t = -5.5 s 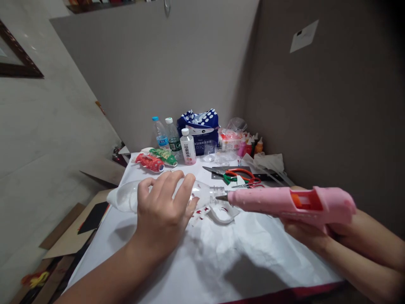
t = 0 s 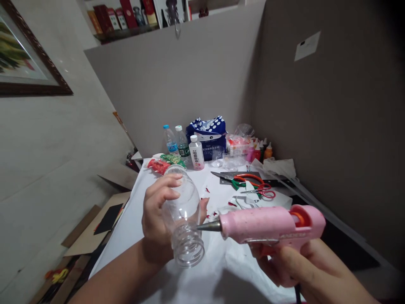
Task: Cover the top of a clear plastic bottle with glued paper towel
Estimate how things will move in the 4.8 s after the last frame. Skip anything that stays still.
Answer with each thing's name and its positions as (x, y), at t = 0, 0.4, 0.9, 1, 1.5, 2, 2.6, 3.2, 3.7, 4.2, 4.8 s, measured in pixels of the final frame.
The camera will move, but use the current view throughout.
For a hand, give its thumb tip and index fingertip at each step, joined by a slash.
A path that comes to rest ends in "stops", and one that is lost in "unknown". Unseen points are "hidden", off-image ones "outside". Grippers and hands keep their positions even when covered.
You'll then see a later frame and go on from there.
clear plastic bottle with paper-covered base: (182, 213) (184, 215) (185, 215) (185, 214) (188, 198) (191, 201) (192, 218) (186, 257) (183, 262) (182, 265) (179, 257)
pink hot glue gun: (273, 228) (278, 227) (283, 227) (284, 226) (288, 226) (280, 240) (270, 240) stops
white paper towel piece: (227, 209) (227, 209) (227, 209) (227, 209) (227, 209) (227, 209) (225, 187) (224, 201) (220, 202) (223, 202) (212, 189)
left hand: (204, 199)/(179, 196) (206, 202)/(181, 198) (209, 202)/(183, 194) (208, 203)/(183, 193) (200, 199)/(190, 181) (204, 205)/(196, 185) (210, 221)/(203, 210) (224, 251)/(218, 230) (232, 246)/(216, 232) (231, 243)/(219, 232) (223, 215)/(215, 216)

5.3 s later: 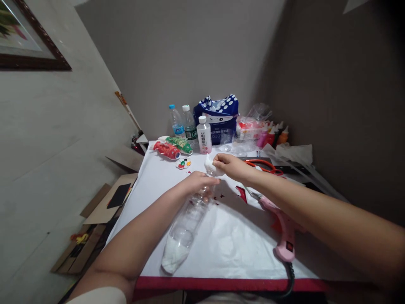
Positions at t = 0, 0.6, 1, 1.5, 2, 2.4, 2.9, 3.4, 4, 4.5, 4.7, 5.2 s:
clear plastic bottle with paper-covered base: (188, 224) (183, 226) (182, 228) (187, 206) (190, 202) (187, 213) (204, 224) stops
white paper towel piece: (213, 165) (209, 164) (213, 159) (212, 150) (210, 147) (213, 146) (210, 170) (208, 173) (210, 174) stops
left hand: (223, 182)/(214, 187) (221, 182)/(212, 187) (212, 174)/(217, 184) (209, 162)/(214, 177) (213, 182)/(210, 175) (210, 177)/(212, 178) (213, 181)/(205, 187) (211, 178)/(202, 187) (218, 192)/(202, 198) (218, 192)/(205, 197) stops
right hand: (212, 163)/(216, 167) (212, 160)/(215, 165) (218, 157)/(221, 162) (214, 158)/(220, 154) (212, 151)/(217, 148) (215, 152)/(220, 149) (211, 175)/(214, 170) (211, 177)/(213, 173) (208, 171)/(211, 174) (211, 171)/(213, 174) (211, 172)/(211, 174) (210, 173)/(210, 174)

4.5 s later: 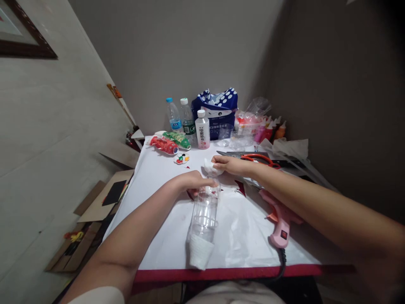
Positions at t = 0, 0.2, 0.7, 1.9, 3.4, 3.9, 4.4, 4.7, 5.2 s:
clear plastic bottle with paper-covered base: (204, 218) (206, 219) (206, 219) (208, 218) (209, 224) (211, 224) (216, 223) (207, 200) (204, 204)
white paper towel piece: (211, 168) (211, 168) (211, 168) (210, 168) (204, 170) (204, 170) (201, 169) (216, 157) (217, 151)
left hand: (218, 186)/(204, 191) (218, 185)/(205, 191) (217, 185)/(206, 191) (203, 157)/(200, 172) (199, 167)/(198, 168) unknown
right hand: (210, 165)/(212, 168) (210, 166)/(210, 168) (209, 167)/(209, 168) (214, 159)/(210, 159) (208, 163)/(208, 163) (210, 165)/(211, 164) (202, 167)/(204, 166) (217, 155)/(219, 154) (218, 149)/(222, 155)

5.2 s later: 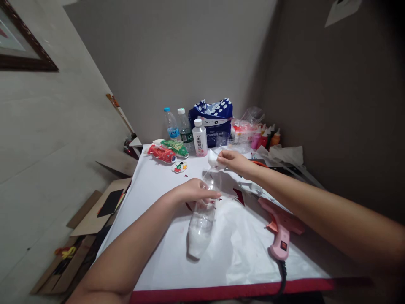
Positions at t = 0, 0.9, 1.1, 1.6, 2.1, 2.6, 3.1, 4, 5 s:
clear plastic bottle with paper-covered base: (203, 215) (211, 225) (204, 238) (201, 241) (201, 236) (200, 251) (192, 258) (191, 242) (206, 237)
white paper towel piece: (215, 160) (223, 155) (213, 166) (209, 168) (216, 161) (228, 177) (232, 181) (224, 169) (236, 157)
left hand: (223, 195)/(211, 197) (227, 192)/(224, 182) (226, 190)/(227, 184) (225, 189)/(224, 190) (228, 192)/(230, 183) (239, 234)/(234, 221) (242, 241)/(227, 226) (233, 213)/(222, 205) (235, 192)/(234, 201)
right hand: (216, 158)/(219, 164) (230, 161)/(224, 164) (221, 170)/(215, 175) (217, 175)/(212, 182) (225, 169)/(219, 171) (232, 191)/(214, 168) (238, 198)/(217, 179) (231, 178)/(223, 167) (239, 174)/(228, 168)

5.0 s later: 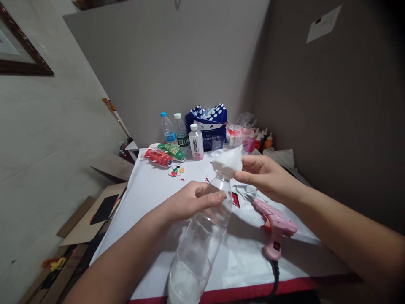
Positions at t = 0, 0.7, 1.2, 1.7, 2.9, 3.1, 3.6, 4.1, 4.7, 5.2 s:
clear plastic bottle with paper-covered base: (201, 240) (206, 247) (220, 241) (212, 242) (214, 246) (214, 246) (213, 249) stops
white paper towel piece: (228, 161) (227, 164) (218, 159) (206, 169) (209, 172) (210, 173) (209, 177) (209, 181) (207, 178) (206, 178)
left hand: (228, 195)/(228, 204) (216, 177)/(232, 201) (192, 157)/(212, 170) (197, 164)/(202, 167) (203, 174)/(200, 181) (203, 172)/(206, 178) (206, 170)/(210, 178) (208, 172)/(214, 182) (200, 164)/(205, 167) (204, 172)/(212, 174)
right hand: (232, 177)/(222, 172) (231, 173)/(219, 167) (226, 165)/(216, 164) (211, 169)/(203, 170) (209, 175)/(205, 176) (210, 176)/(204, 174) (205, 172)/(201, 177) (207, 176)/(205, 179) (208, 172)/(203, 173) (212, 174)/(206, 171)

